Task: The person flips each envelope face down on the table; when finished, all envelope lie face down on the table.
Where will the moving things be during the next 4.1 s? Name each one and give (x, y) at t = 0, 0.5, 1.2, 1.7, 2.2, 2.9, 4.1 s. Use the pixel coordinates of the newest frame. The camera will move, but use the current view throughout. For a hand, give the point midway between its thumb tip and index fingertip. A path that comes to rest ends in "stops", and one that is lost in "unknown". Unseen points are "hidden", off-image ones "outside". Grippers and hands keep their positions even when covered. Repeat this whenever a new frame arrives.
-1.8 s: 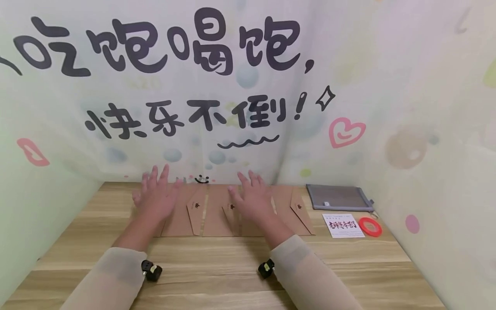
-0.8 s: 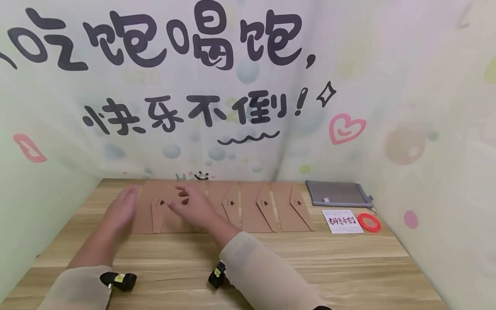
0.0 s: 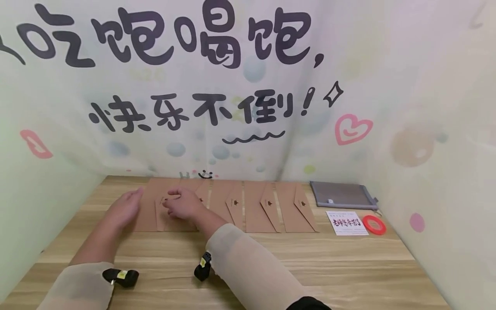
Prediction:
left hand: (137, 187) (141, 190) (156, 191) (150, 185) (136, 183) (132, 198) (175, 189)
right hand: (164, 197) (163, 196) (156, 192) (145, 191) (147, 202) (153, 201) (199, 193)

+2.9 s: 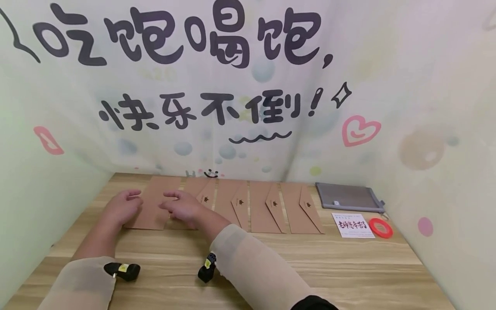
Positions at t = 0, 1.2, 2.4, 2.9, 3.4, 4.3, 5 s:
left hand: (139, 195) (181, 188) (190, 196) (197, 195) (204, 192) (190, 184) (176, 193)
right hand: (160, 199) (205, 192) (212, 195) (211, 194) (208, 191) (203, 198) (206, 196)

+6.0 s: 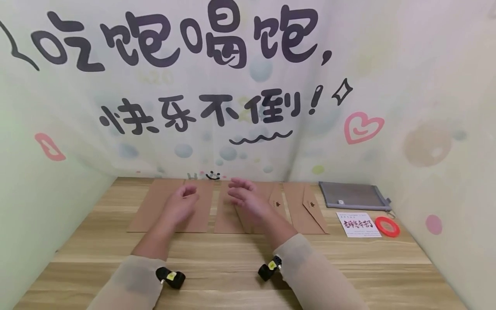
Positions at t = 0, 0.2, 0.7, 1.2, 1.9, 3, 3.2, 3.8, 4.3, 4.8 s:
left hand: (197, 190) (206, 190) (225, 190) (222, 195) (225, 196) (240, 199) (243, 198) (242, 193) (230, 189) (219, 196)
right hand: (230, 183) (245, 182) (259, 192) (253, 199) (253, 200) (248, 200) (246, 200) (241, 202) (246, 206) (249, 205)

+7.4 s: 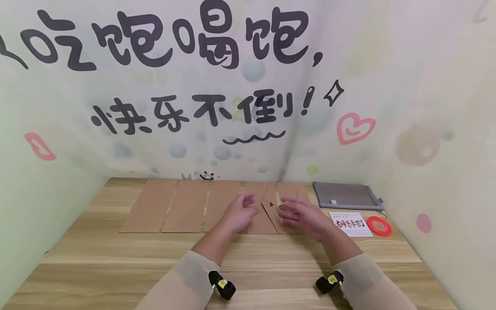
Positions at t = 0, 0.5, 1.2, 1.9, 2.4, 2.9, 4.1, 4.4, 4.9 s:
left hand: (256, 202) (255, 203) (256, 203) (269, 203) (269, 198) (258, 195) (253, 203) (267, 202) (295, 208)
right hand: (283, 201) (283, 202) (286, 198) (274, 201) (267, 203) (274, 204) (281, 199) (293, 195) (319, 199)

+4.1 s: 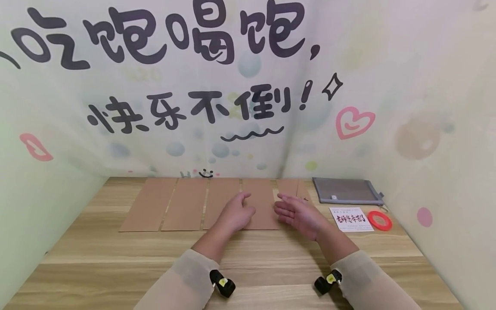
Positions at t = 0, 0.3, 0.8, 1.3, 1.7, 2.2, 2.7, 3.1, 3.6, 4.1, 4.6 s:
left hand: (252, 200) (266, 199) (294, 204) (295, 210) (295, 210) (302, 213) (307, 210) (306, 206) (298, 203) (289, 205) (287, 208)
right hand: (281, 196) (292, 192) (319, 195) (323, 198) (323, 199) (317, 200) (309, 198) (303, 201) (300, 210) (312, 203) (314, 202)

